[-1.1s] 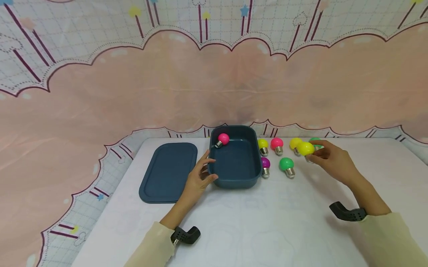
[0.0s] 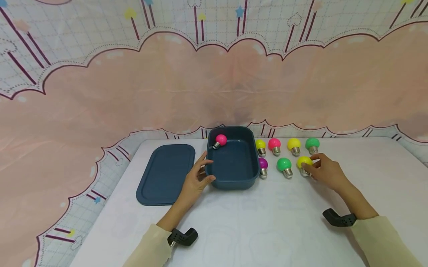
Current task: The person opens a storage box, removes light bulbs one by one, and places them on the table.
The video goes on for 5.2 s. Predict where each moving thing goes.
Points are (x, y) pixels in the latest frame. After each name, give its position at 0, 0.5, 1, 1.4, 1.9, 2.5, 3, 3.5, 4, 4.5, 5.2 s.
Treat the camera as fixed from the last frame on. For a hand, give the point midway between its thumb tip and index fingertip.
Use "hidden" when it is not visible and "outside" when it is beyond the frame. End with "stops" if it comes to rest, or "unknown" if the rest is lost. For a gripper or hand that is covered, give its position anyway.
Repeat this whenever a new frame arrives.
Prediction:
right hand: (302, 162) (299, 159) (300, 158) (302, 154) (282, 145) (237, 137) (219, 134) (216, 136) (214, 140) (213, 143) (212, 147)

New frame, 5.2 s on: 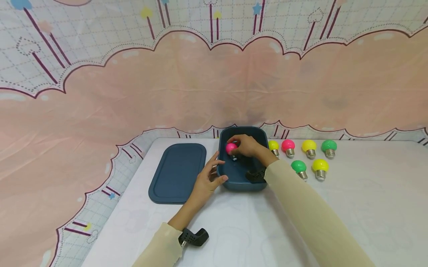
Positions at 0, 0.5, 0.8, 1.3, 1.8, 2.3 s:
pink light bulb: (231, 150) (240, 139) (255, 133) (293, 135) (330, 146) (341, 161)
right hand: (224, 148) (231, 137) (245, 131) (282, 131) (320, 142) (331, 156)

